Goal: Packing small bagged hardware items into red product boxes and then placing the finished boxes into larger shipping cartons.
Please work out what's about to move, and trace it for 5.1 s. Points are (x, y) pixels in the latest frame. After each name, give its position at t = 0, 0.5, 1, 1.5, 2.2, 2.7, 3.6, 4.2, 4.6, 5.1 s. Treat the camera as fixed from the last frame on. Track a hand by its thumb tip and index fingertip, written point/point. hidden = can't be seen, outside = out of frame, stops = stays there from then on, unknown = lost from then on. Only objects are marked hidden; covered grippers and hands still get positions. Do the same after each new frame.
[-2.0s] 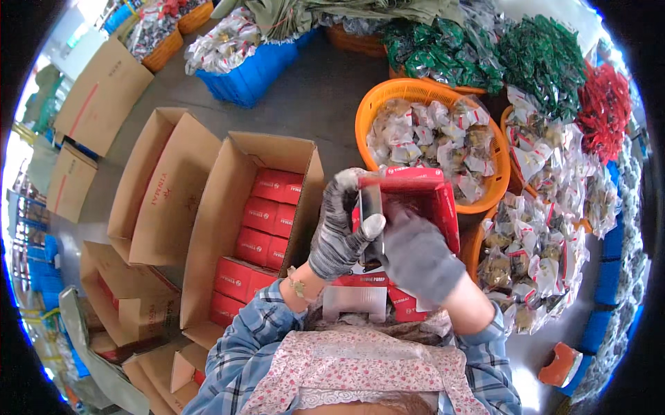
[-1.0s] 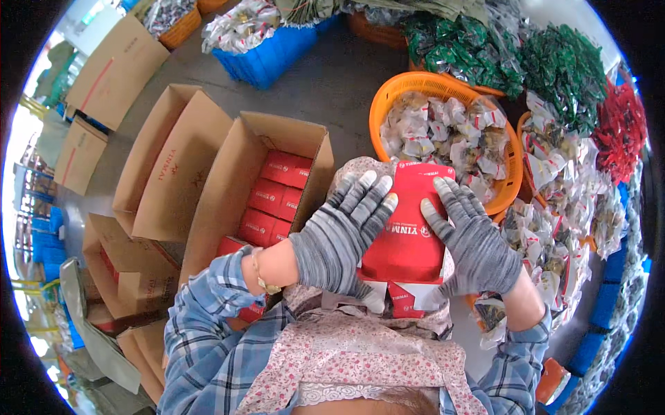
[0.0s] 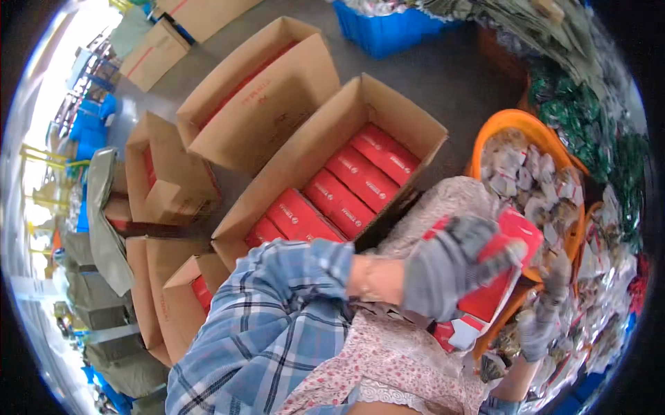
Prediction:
red product box: (486, 272) (319, 189) (326, 196) (311, 182) stops
red product box: (462, 322) (462, 322) (462, 322) (474, 274) (574, 316) (587, 287) (514, 275) (518, 269) (566, 269) (548, 207)
left hand: (470, 297)/(506, 237) (317, 195)/(342, 172) (331, 209)/(339, 176) (418, 294)/(450, 261) (510, 311)/(562, 263) (505, 287)/(544, 189) (472, 319)/(517, 253) (474, 290)/(486, 273) (482, 296)/(514, 250) (490, 245)/(500, 170)
right hand: (518, 308)/(558, 260) (568, 279)/(575, 260) (500, 302)/(523, 271) (469, 282)/(497, 246) (581, 231)/(568, 227) (578, 282)/(574, 245) (476, 315)/(514, 257) (477, 309)/(501, 274) (558, 303)/(562, 253) (529, 241)/(543, 201)

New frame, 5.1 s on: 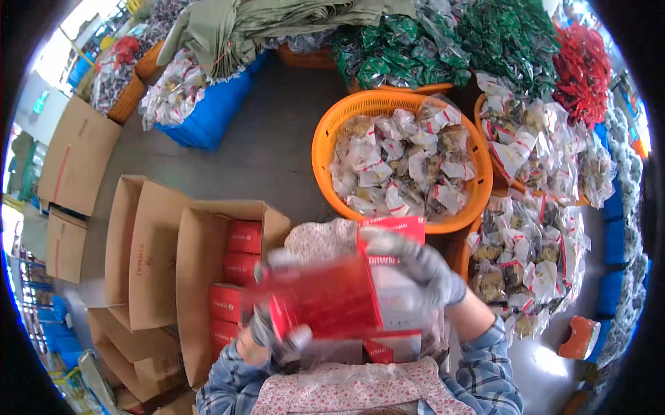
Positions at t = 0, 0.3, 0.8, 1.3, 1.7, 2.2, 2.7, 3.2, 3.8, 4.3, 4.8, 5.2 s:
red product box: (324, 298) (319, 251) (285, 224) (323, 286) (307, 333) (327, 335) (342, 303) (345, 317) (348, 322) (346, 332) (272, 337) (263, 322)
clear bag of hardware: hidden hidden (381, 132) (447, 173) (324, 319) (327, 324) (358, 289) hidden hidden hidden hidden hidden
left hand: (309, 343)/(285, 266) (309, 293)/(294, 246) (303, 300)/(267, 243) (323, 321)/(303, 269) (339, 365)/(300, 288) (337, 344)/(303, 289) (361, 305)/(294, 275) (348, 315)/(301, 269) (350, 332)/(334, 271) (355, 324)/(344, 286) (320, 340)/(277, 289) (276, 323)/(274, 293)
right hand: (388, 278)/(380, 226) (379, 134)/(381, 125) (359, 125)/(372, 124) (465, 158)/(445, 127) (336, 339)/(328, 320) (374, 363)/(341, 329) (381, 308)/(404, 241) (378, 316)/(376, 254) (383, 328)/(353, 277) (379, 346)/(361, 283) (490, 280)/(480, 221) (491, 238)/(477, 223)

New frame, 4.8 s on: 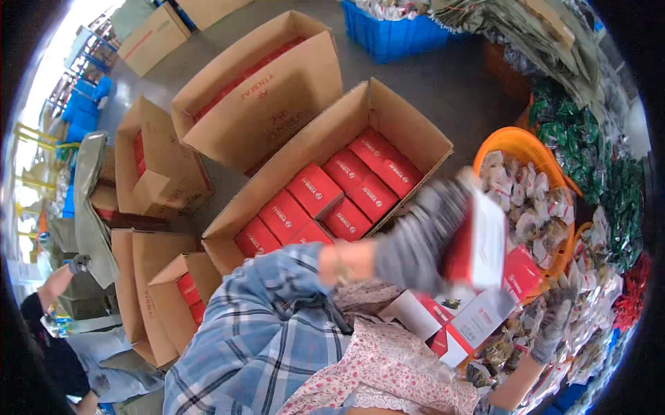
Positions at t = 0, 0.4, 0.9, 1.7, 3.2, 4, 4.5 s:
red product box: (473, 239) (351, 222) (344, 208) stops
red product box: (462, 309) (462, 309) (466, 288) (543, 309) (525, 265) (491, 253) (494, 266)
left hand: (444, 274)/(476, 203) (346, 232)/(377, 205) (432, 284)/(455, 243) (482, 337)/(546, 293) (486, 299)/(528, 240) (469, 268)/(477, 251) (464, 257)/(480, 213)
right hand: (564, 309)/(569, 274) (553, 295)/(548, 280) (467, 297)/(498, 258) (577, 253)/(566, 252) (490, 309)/(528, 254) (466, 277)/(472, 256) (468, 296)/(490, 269)

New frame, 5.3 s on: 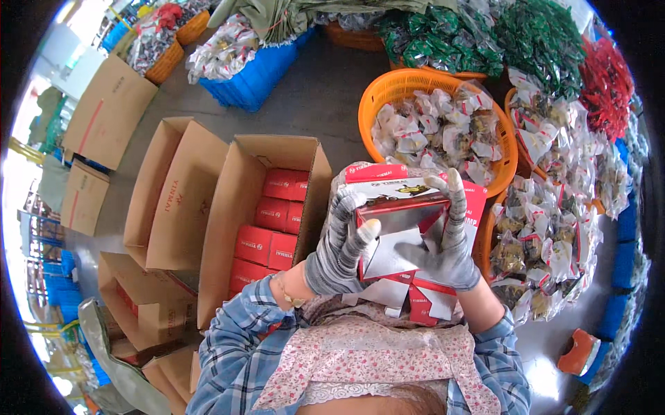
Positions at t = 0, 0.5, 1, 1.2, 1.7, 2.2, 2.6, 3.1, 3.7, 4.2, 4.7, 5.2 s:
red product box: (400, 223) (410, 222) (375, 209) (359, 217) (345, 208) (396, 183) (386, 204) (384, 211) (388, 219) (391, 218) (387, 227) (273, 180)
clear bag of hardware: hidden hidden hidden (479, 148) (458, 153) (500, 156) (367, 218) hidden hidden hidden hidden hidden
left hand: (381, 248)/(381, 220) (371, 262)/(369, 193) (357, 233)/(341, 175) (322, 205)/(326, 189) (309, 179)/(316, 161) (376, 207)/(365, 161) (372, 249)/(364, 184) (376, 262)/(365, 187) (383, 235)/(352, 186) (375, 253)/(379, 192) (381, 244)/(385, 194) (293, 223)/(252, 160)
right hand: (409, 250)/(453, 172) (438, 252)/(438, 191) (449, 185)/(459, 159) (458, 147)/(460, 141) (453, 139)/(456, 144) (480, 135)/(480, 122) (374, 229)/(366, 217) (376, 235)/(365, 220) (416, 229)/(422, 179) (404, 264)/(394, 195) (406, 258)/(397, 200) (516, 183)/(516, 163)

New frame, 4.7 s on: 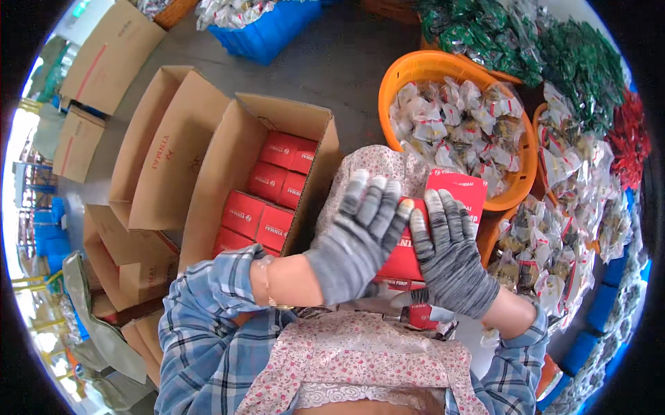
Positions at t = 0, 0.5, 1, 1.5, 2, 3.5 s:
red product box: (403, 244) (275, 155) (247, 181) (259, 182) stops
red product box: (414, 296) (414, 296) (414, 296) (422, 283) (481, 280) (450, 242)
left hand: (387, 253)/(407, 199) (291, 206)/(252, 125) (275, 185)/(276, 154) (373, 306)/(395, 257) (377, 378)/(473, 315) (420, 254)/(447, 210)
right hand: (410, 272)/(419, 209) (540, 220)/(544, 197) (443, 263)/(462, 214) (428, 254)/(449, 253) (515, 228)/(506, 234) (427, 277)/(454, 219)

